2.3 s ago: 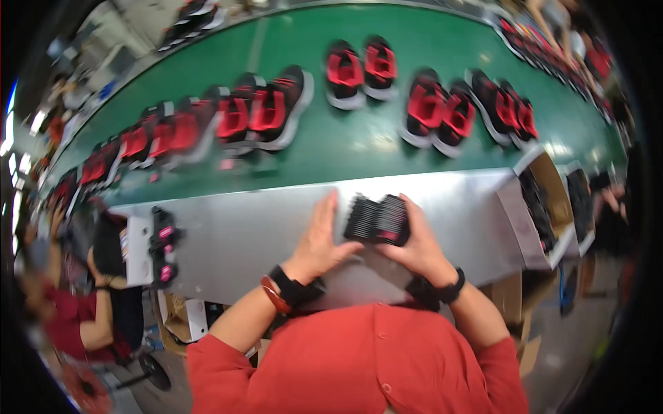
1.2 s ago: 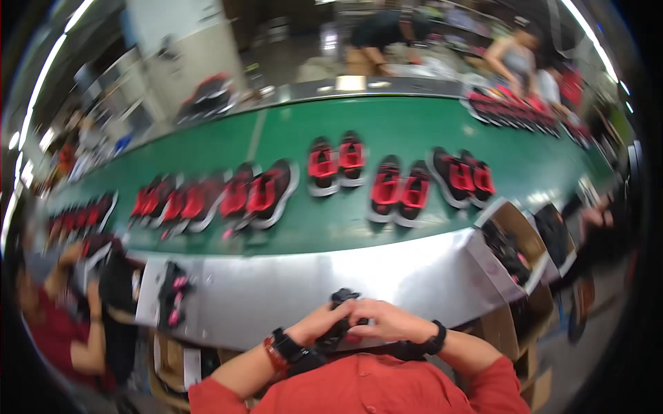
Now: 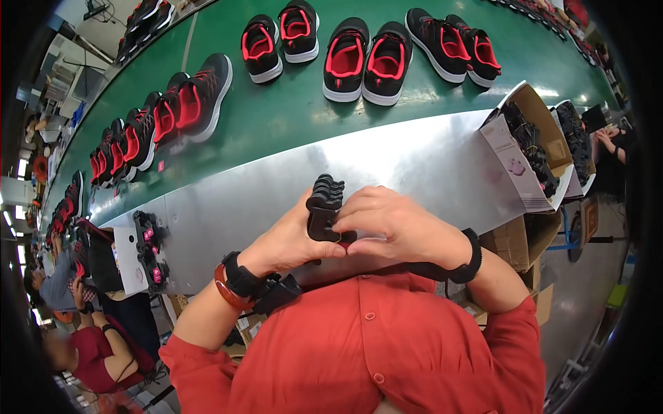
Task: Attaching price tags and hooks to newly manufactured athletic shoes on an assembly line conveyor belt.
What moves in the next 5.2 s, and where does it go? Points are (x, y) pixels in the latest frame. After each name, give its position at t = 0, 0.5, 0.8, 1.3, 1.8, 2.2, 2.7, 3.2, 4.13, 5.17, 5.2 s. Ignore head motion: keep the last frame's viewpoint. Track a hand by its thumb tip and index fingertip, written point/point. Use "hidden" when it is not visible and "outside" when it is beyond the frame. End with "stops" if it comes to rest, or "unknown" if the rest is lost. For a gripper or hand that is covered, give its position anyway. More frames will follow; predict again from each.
stack of black plastic hangers: (325, 212) (334, 217) (330, 216) (338, 208) (335, 196) (375, 184) (401, 159) (391, 159) (372, 170) (276, 170) (276, 170)
black and red sneaker: (261, 49) (261, 49) (261, 49) (261, 49) (261, 49) (261, 49) (261, 49) (261, 49) (261, 49) (261, 49) (202, 51)
left hand: (349, 257)/(338, 202) (354, 246)/(351, 210) (354, 246)/(356, 222) (361, 248)/(352, 201) (360, 235)/(342, 184) (373, 202)/(361, 181) (383, 182)/(382, 166) (383, 184)/(376, 168) (370, 174)/(369, 150) (253, 92)/(240, 67) (249, 95)/(237, 68)
right hand: (352, 248)/(342, 228) (353, 247)/(354, 237) (349, 234)/(351, 228) (394, 249)/(393, 239) (373, 261)/(378, 260) (459, 247)/(459, 252) (486, 210)/(482, 212) (491, 209)/(491, 208) (402, 159)/(372, 134) (322, 184)/(319, 176) (323, 185)/(319, 176)

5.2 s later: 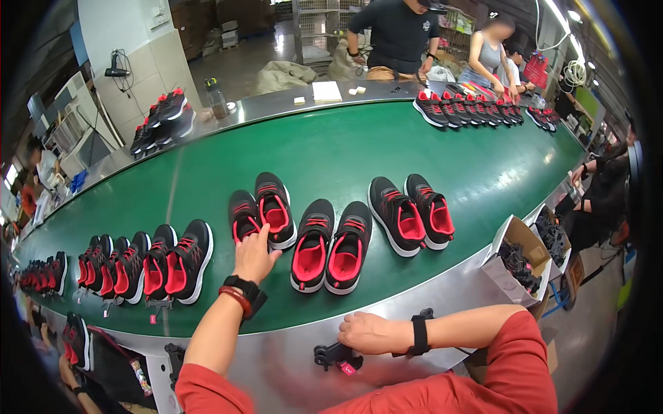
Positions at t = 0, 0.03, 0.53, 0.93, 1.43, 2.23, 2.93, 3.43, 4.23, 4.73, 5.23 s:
black and red sneaker: (245, 215) (245, 216) (245, 229) (237, 228) (222, 234) (233, 239) (218, 250) (216, 251) (216, 256) stops
black and red sneaker: (275, 209) (275, 209) (275, 209) (275, 209) (275, 209) (275, 209) (246, 220) (242, 222) (244, 245) stops
black and red sneaker: (312, 245) (312, 245) (312, 245) (312, 245) (312, 245) (312, 245) (312, 245) (312, 245) (279, 255) (277, 254) (335, 222)
black and red sneaker: (348, 247) (348, 247) (348, 247) (348, 247) (348, 247) (348, 247) (348, 247) (348, 247) (316, 260) (311, 258) (374, 221)
black and red sneaker: (396, 215) (396, 215) (396, 215) (396, 215) (396, 215) (396, 215) (396, 215) (396, 215) (367, 229) (363, 231) (419, 207)
black and red sneaker: (430, 211) (430, 211) (430, 211) (430, 211) (430, 211) (430, 211) (430, 211) (430, 211) (399, 217) (398, 217) (441, 196)
black hanger with pink tag: hidden hidden hidden (311, 328) (263, 286) (243, 272) (227, 267) (230, 272) (227, 291) stops
left hand: (278, 253)/(266, 225) (274, 256)/(264, 227) (245, 266)/(248, 256) (248, 274)/(251, 269) (246, 280)/(247, 274) (238, 281)/(246, 263) (223, 277)/(226, 272) (218, 283)/(223, 272) (293, 310)/(296, 279) (305, 304)/(296, 291) (374, 259)/(364, 240)
right hand: (355, 346)/(352, 339) (355, 346)/(351, 339) (361, 345)/(357, 339) (331, 319)/(328, 315) (279, 284)/(276, 272) (251, 252)/(252, 249) (252, 261)/(253, 247) (246, 267)/(247, 257) (403, 270)/(395, 241) (382, 259)/(384, 249) (443, 224)/(439, 219)

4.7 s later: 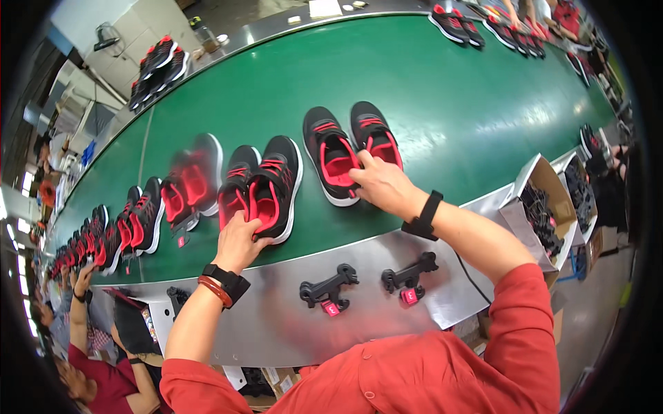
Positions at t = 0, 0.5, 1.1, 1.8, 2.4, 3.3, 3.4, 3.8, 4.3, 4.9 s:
black and red sneaker: (238, 186) (306, 144) (299, 154) (264, 171) (265, 170) (264, 174) (264, 174) (258, 172) (257, 178) (257, 178)
black and red sneaker: (276, 188) (352, 142) (334, 150) (334, 150) (334, 150) (316, 144) (313, 146) (309, 157) (280, 173) (280, 173)
black and red sneaker: (331, 155) (405, 126) (351, 143) (351, 143) (351, 143) (351, 143) (351, 143) (351, 143) (351, 143) (399, 130)
black and red sneaker: (375, 138) (437, 115) (415, 137) stops
black hanger with pink tag: hidden hidden hidden (317, 220) (307, 237) (295, 207) (293, 208) (290, 218) (286, 224) (286, 224)
left hand: (270, 241)/(259, 227) (351, 190)/(339, 166) (304, 210)/(310, 200) (299, 216)/(297, 208) (292, 215)/(292, 206) (281, 221)/(292, 210) (281, 221)/(291, 211) (274, 222)/(290, 207) (339, 193)/(352, 175) (379, 189)/(380, 179)
right hand: (359, 191)/(361, 179) (443, 151)/(438, 144) (347, 292)/(343, 285) (344, 226)/(335, 210) (329, 229)/(320, 223) (332, 198)/(333, 181) (326, 201)/(328, 184) (325, 196)/(314, 177) (371, 276)/(370, 271) (425, 202)/(418, 188)

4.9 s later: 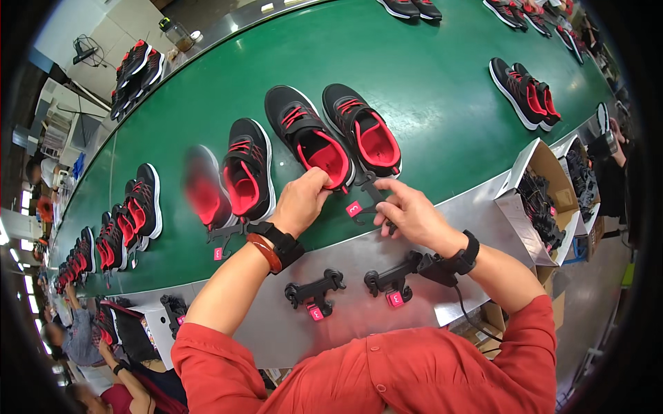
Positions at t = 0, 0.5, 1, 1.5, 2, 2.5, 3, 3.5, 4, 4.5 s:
black and red sneaker: (309, 135) (312, 134) (287, 149) (267, 157) (268, 156) (266, 153) (263, 153) (256, 160) (254, 163) (254, 173)
black and red sneaker: (363, 130) (363, 130) (347, 137) (335, 126) (299, 159) stops
black and red sneaker: (515, 93) (515, 93) (515, 93) (515, 93) (515, 93) (501, 90) (423, 117) stops
black and red sneaker: (538, 97) (538, 97) (538, 97) (538, 97) (538, 97) (536, 89) (374, 128) stops
black and red sneaker: hidden hidden hidden hidden (545, 81) (545, 81) (498, 96) (492, 94) (418, 125) (426, 144)
black and red sneaker: hidden hidden hidden hidden (569, 83) (569, 83) (523, 91) (516, 89) (450, 123) (458, 138)
black hanger with pink tag: (367, 200) (341, 217) (329, 195) (312, 199) (298, 218) (292, 217) (290, 220) (285, 222) (283, 222) (286, 231)
left hand: (329, 192)/(328, 182) (321, 198)/(331, 173) (301, 206)/(320, 188) (301, 206)/(314, 191) (270, 216)/(279, 208) (267, 215)/(275, 208) (263, 221)/(271, 215) (261, 221)/(268, 217) (262, 216)/(272, 208) (275, 226)/(288, 205)
right hand: (380, 207)/(374, 189) (343, 202)/(337, 203) (382, 185)/(375, 166) (352, 187)/(351, 173) (355, 162)/(343, 142) (511, 94)/(521, 93) (516, 115)/(525, 113) (510, 113)/(511, 105) (446, 131)/(446, 123) (448, 150)/(449, 137)

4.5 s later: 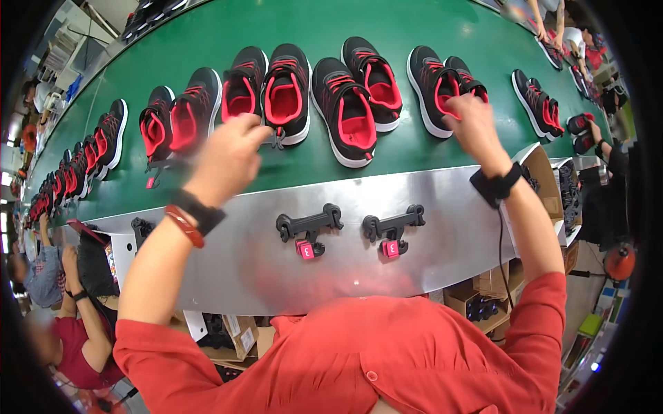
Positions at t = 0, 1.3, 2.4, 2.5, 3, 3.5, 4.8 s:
black and red sneaker: (343, 112) (342, 91) (340, 84) (337, 84) (326, 87) (337, 82) (407, 83)
black and red sneaker: (373, 83) (373, 83) (373, 83) (371, 78) (368, 70) (377, 87) (396, 90)
black and red sneaker: (431, 90) (443, 73) (443, 73) (443, 73) (443, 73) (443, 73) (434, 83)
black hanger with pink tag: hidden (408, 154) (386, 124) (377, 122) (365, 120) (375, 146) (425, 138)
left hand: (249, 150)/(269, 127) (346, 157)/(349, 147) (337, 146)/(355, 127) (334, 146)/(348, 131) (330, 146)/(339, 135) (319, 162)/(349, 140) (409, 134)/(412, 127)
right hand: (446, 120)/(449, 108) (405, 181)/(393, 164) (403, 112)/(395, 92) (398, 122)/(388, 101) (377, 128)/(380, 114) (393, 133)/(383, 116) (444, 156)/(437, 145)

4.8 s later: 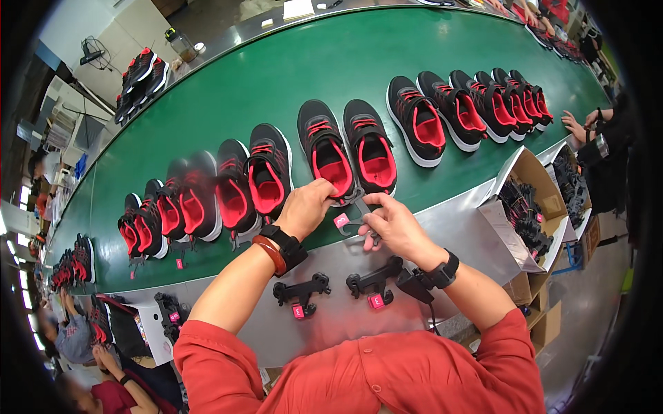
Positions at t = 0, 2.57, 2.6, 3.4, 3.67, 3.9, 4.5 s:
black and red sneaker: (325, 148) (290, 169) (290, 165) (275, 173) stops
black and red sneaker: (370, 147) (341, 138) (336, 138) (318, 163) stops
black and red sneaker: (416, 121) (416, 121) (416, 121) (416, 121) (383, 144) (378, 141) (342, 148)
black hanger with pink tag: (354, 212) (295, 212) (297, 211) hidden hidden hidden (277, 230)
black hanger with pink tag: hidden hidden hidden hidden hidden (380, 252) (382, 210)
left hand: (331, 200)/(332, 192) (290, 216)/(300, 202) (287, 217)/(296, 202) (359, 186)/(372, 163) (376, 180)/(378, 160) (362, 184)/(368, 171) (361, 201)/(364, 193)
right hand: (366, 218)/(363, 204) (328, 192)/(330, 182) (324, 191)/(325, 183) (390, 283)/(386, 272) (389, 282)/(388, 273) (400, 250)/(397, 242) (398, 218)/(391, 202)

